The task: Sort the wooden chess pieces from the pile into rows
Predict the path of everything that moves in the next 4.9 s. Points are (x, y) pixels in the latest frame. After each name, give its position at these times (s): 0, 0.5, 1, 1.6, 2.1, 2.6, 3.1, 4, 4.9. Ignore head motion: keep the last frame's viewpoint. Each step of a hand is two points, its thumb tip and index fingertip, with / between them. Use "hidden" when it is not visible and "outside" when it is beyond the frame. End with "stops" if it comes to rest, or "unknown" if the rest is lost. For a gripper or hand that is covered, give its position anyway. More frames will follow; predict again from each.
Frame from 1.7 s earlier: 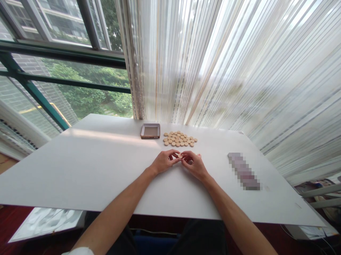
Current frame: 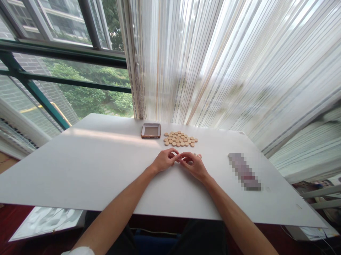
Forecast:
left hand: (181, 156)/(179, 156) (180, 158)/(181, 153) (180, 160)/(181, 154) (180, 163)/(182, 159) (180, 161)/(181, 155) (181, 157)/(181, 154) (182, 159)/(180, 156) (181, 159)/(181, 154) (181, 161)/(181, 156)

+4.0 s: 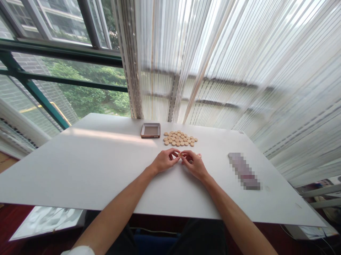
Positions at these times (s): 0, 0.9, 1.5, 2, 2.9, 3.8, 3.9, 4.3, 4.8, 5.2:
round wooden chess piece: (181, 155) (181, 157) (200, 146) (203, 158) (200, 161) stops
round wooden chess piece: (196, 140) (196, 140) (196, 140) (196, 140) (196, 140) (195, 140) (195, 141) (200, 146) (202, 144) (181, 148)
right hand: (182, 157)/(181, 154) (184, 156)/(182, 156) (203, 147)/(200, 144) (202, 156)/(203, 157) (203, 153)/(206, 157) (201, 147)/(194, 139) (201, 146)/(195, 141) (201, 148)/(202, 146) (203, 145)/(203, 142) (182, 151)/(179, 147)

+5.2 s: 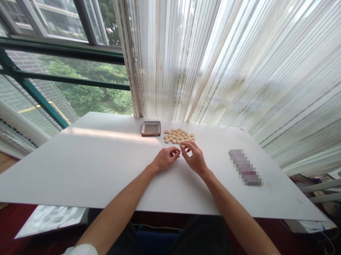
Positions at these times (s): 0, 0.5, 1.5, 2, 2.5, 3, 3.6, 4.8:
round wooden chess piece: (182, 146) (180, 152) stops
right hand: (183, 149)/(181, 145) (181, 153)/(180, 150) (182, 154)/(179, 151) (182, 153)/(180, 152) (178, 156)/(180, 152) stops

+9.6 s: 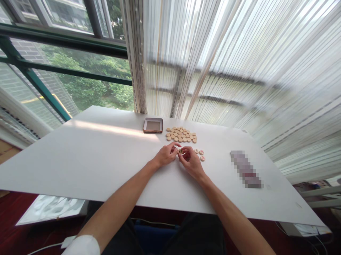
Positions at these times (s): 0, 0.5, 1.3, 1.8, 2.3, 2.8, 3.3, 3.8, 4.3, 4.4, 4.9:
left hand: (178, 149)/(181, 148) (180, 152)/(181, 147) (181, 158)/(182, 151) (182, 154)/(182, 148) (181, 153)/(182, 148) (181, 153)/(181, 148) (182, 152)/(179, 151) (180, 150)/(180, 150) (178, 153)/(181, 149) (179, 153)/(181, 149) (181, 156)/(182, 150)

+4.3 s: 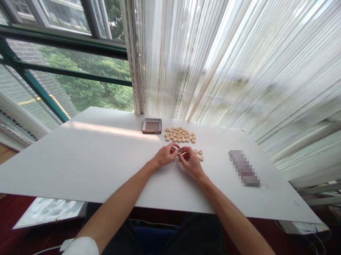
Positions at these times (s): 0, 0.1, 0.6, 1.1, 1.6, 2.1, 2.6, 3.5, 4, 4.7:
round wooden chess piece: (180, 151) (180, 151) (179, 152) (180, 152) (180, 150) (205, 141) (202, 163) stops
round wooden chess piece: (193, 137) (193, 137) (193, 137) (193, 137) (193, 137) (193, 137) (193, 137) (193, 137) (192, 137) (204, 141)
right hand: (179, 153)/(180, 150) (180, 153)/(181, 150) (181, 152)/(181, 151) (182, 151)/(182, 152) (181, 151)/(182, 150) (207, 141)/(207, 138) (203, 161)/(205, 166) (208, 157)/(207, 158) (198, 139)/(191, 136) (206, 142)/(206, 140)

